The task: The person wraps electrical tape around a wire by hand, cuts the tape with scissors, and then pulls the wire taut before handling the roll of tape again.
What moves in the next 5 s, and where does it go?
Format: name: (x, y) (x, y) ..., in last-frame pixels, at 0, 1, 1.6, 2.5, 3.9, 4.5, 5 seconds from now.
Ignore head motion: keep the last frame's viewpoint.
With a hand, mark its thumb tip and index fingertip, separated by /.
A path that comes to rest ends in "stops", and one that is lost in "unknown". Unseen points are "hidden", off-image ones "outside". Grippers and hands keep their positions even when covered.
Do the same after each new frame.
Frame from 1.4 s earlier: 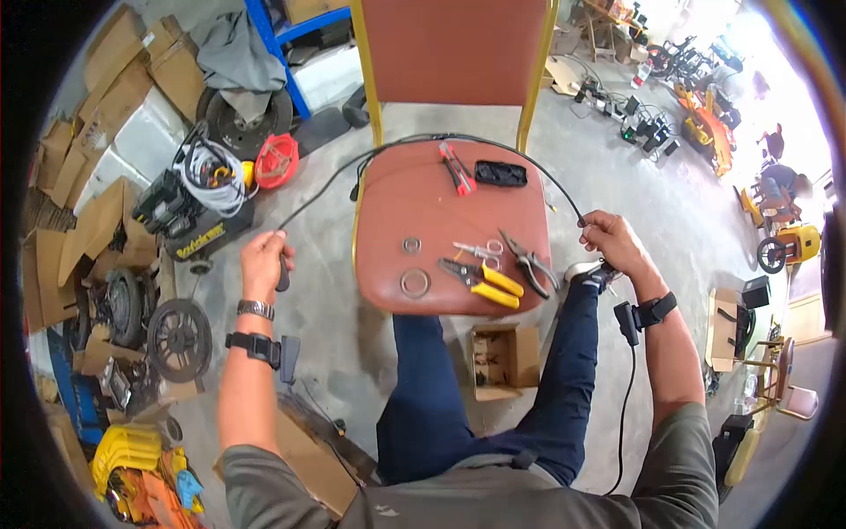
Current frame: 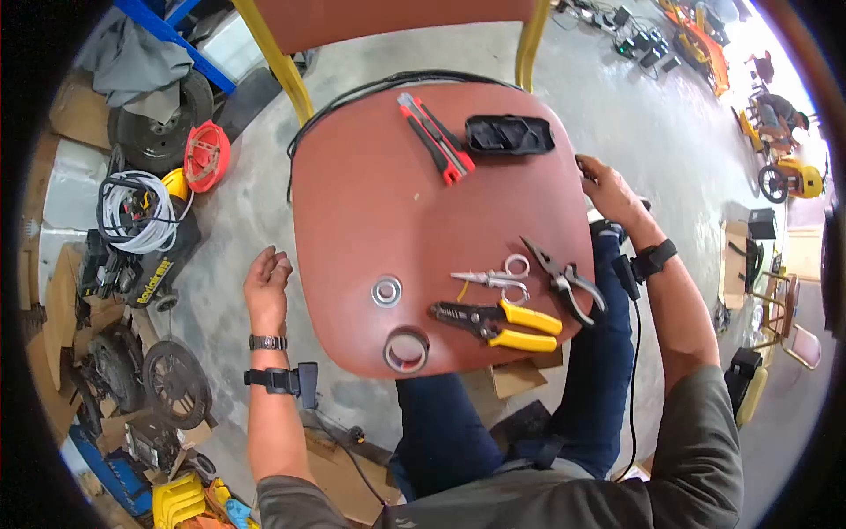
roll of black electrical tape: (406, 350) (403, 351) (553, 495) (563, 504) (561, 514) stops
left hand: (282, 261)/(275, 250) (415, 368)/(399, 362) (541, 501)/(545, 486) (551, 513)/(550, 514) (557, 513)/(555, 512) (552, 511)/(559, 508) (550, 510)/(558, 510)
right hand: (582, 182)/(578, 162) (576, 445)/(573, 435) (557, 493)/(554, 484) (575, 496)/(578, 494) (575, 515)/(577, 511) stops

